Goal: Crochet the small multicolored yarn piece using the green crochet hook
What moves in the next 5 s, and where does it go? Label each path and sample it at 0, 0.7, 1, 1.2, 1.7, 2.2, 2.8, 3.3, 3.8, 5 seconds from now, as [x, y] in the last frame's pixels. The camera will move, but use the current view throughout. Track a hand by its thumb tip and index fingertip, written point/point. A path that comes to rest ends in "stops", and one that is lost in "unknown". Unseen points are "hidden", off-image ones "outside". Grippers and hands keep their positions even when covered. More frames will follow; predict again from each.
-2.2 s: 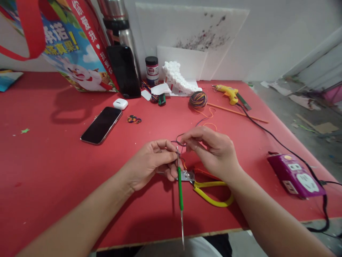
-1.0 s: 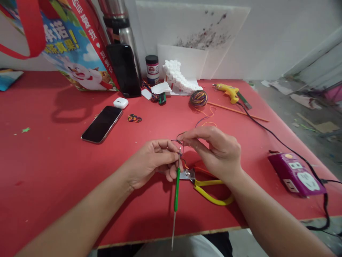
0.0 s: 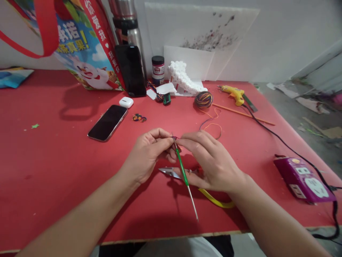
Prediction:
green crochet hook: [182, 168] [199, 167] [199, 167] [203, 167] [218, 155] [221, 159] [204, 144] [209, 145] [218, 141] [210, 173]
small multicolored crochet piece: [172, 141] [168, 138] [166, 137] [166, 136] [166, 137] [170, 137] [176, 142] [181, 144] [175, 137] [171, 135]
left hand: [180, 140]/[172, 142] [182, 138]/[173, 139] [179, 134]/[171, 136] [177, 134]/[172, 136] [176, 140]/[173, 140] [181, 140]/[179, 137] [179, 146]/[180, 144] [182, 140]/[176, 132] [181, 141]/[176, 134] [175, 137]/[178, 134]
right hand: [176, 166]/[175, 147] [181, 151]/[174, 146] [184, 151]/[174, 143] [185, 150]/[173, 144] [193, 142]/[180, 149] [200, 151]/[181, 159] [180, 140]/[179, 143] [183, 138]/[185, 146] [198, 129]/[190, 136] [189, 156]/[176, 156]

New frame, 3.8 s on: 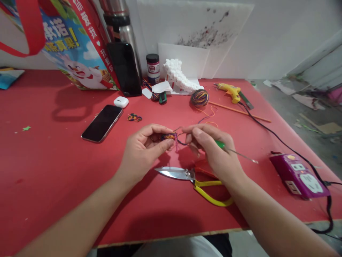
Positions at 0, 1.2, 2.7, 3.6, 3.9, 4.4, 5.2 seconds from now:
green crochet hook: [213, 141] [204, 173] [202, 139] [215, 140] [212, 148] [206, 151] [208, 151]
small multicolored crochet piece: [169, 137] [165, 135] [165, 137] [161, 134] stops
left hand: [175, 141]/[171, 134] [170, 137]/[172, 134] [174, 140]/[172, 135] [165, 138]/[166, 133] [166, 137]/[165, 133] [166, 138]/[163, 137] [167, 137]/[166, 137]
right hand: [192, 129]/[185, 135] [183, 156]/[170, 157] [266, 154]/[196, 138] [208, 140]/[196, 131] [197, 143]/[190, 144] [195, 145]/[182, 144] [198, 144]/[184, 143]

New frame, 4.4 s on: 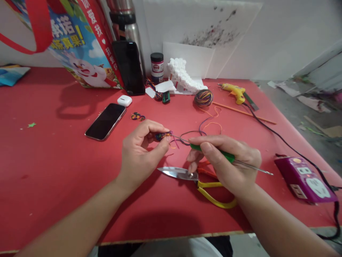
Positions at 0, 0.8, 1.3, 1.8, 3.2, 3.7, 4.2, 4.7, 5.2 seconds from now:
green crochet hook: [213, 152] [215, 151] [213, 152] [211, 151] [193, 165] [203, 162] [194, 169] [192, 195] [191, 182]
small multicolored crochet piece: [164, 136] [164, 136] [165, 136] [165, 138] [168, 134] [169, 138] [170, 140] [180, 151] [176, 144]
left hand: [170, 137]/[168, 136] [171, 136]/[171, 137] [170, 137]/[172, 137] [168, 136]/[174, 138] [176, 135]/[172, 135] [179, 139]/[175, 137] [180, 138]/[173, 138] [196, 155]/[186, 157] [190, 147]/[179, 147]
right hand: [201, 145]/[188, 144] [204, 144]/[190, 143] [202, 144]/[189, 143] [198, 144]/[187, 145] [177, 161]/[173, 146] [173, 152]/[177, 157] [189, 152]/[179, 147] [192, 145]/[180, 148] [190, 145]/[185, 150]

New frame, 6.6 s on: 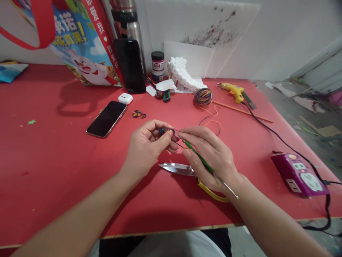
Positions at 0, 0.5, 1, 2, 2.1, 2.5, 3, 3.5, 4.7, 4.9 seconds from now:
green crochet hook: [199, 157] [213, 148] [216, 137] [211, 136] [210, 136] [223, 154] [209, 139] [205, 140] [220, 133] [217, 133]
small multicolored crochet piece: [165, 131] [166, 135] [170, 136] [170, 134] [170, 133] [170, 130] [176, 135] [177, 136] [179, 140] [177, 138]
left hand: [177, 131]/[172, 131] [175, 139]/[174, 137] [184, 140]/[178, 139] [184, 136]/[176, 134] [185, 136]/[177, 134] [181, 133]/[175, 128] [185, 138]/[181, 138] [188, 140]/[182, 138] [189, 146]/[180, 140] [186, 142]/[178, 137]
right hand: [186, 150]/[175, 139] [194, 140]/[181, 144] [205, 132]/[192, 144] [203, 131]/[189, 141] [202, 130]/[190, 141] [211, 151]/[189, 161] [189, 130]/[187, 140] [182, 138]/[184, 139] [197, 128]/[197, 130] [194, 128]/[193, 131]

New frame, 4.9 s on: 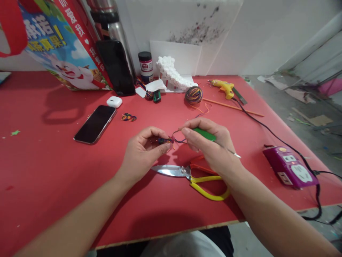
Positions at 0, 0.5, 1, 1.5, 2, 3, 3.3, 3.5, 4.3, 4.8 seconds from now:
green crochet hook: [204, 133] [199, 137] [219, 132] [197, 163] [196, 162] [177, 165] [175, 162] [175, 164] [178, 184] [171, 176]
small multicolored crochet piece: [165, 141] [168, 141] [161, 137] [154, 135] [156, 137] [157, 134] [158, 135] [162, 140] [174, 154] [164, 143]
left hand: [174, 144]/[166, 139] [176, 145]/[170, 140] [168, 140]/[163, 137] [162, 136]/[158, 133] [164, 137]/[160, 135] [164, 137]/[160, 135] [162, 137]/[159, 135] [171, 140]/[164, 139] [185, 160]/[181, 155] [176, 146]/[167, 146]
right hand: [180, 130]/[181, 133] [173, 134]/[177, 137] [211, 118]/[197, 119] [181, 154]/[167, 151] [180, 154]/[166, 151] [165, 162]/[156, 144] [185, 148]/[166, 135] [178, 145]/[170, 128] [171, 143]/[177, 148] [181, 143]/[170, 148]

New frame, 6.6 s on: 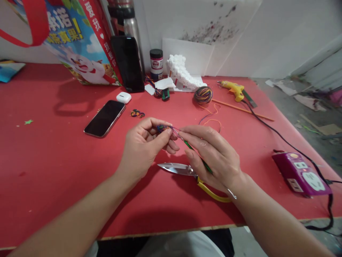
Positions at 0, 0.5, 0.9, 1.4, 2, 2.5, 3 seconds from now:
green crochet hook: [198, 157] [212, 150] [222, 139] [214, 137] [216, 143] [227, 135] [202, 135]
small multicolored crochet piece: [164, 129] [163, 132] [166, 135] [171, 135] [173, 130] [172, 128] [179, 135]
left hand: [175, 129]/[171, 129] [174, 136]/[173, 135] [182, 141]/[176, 138] [186, 139]/[183, 136] [180, 135]/[182, 124] [178, 131]/[178, 122] [188, 140]/[187, 126]
right hand: [187, 150]/[176, 136] [195, 143]/[179, 142] [208, 132]/[193, 137] [202, 128]/[194, 142] [210, 130]/[189, 143] [234, 108]/[215, 140] [184, 139]/[185, 140]

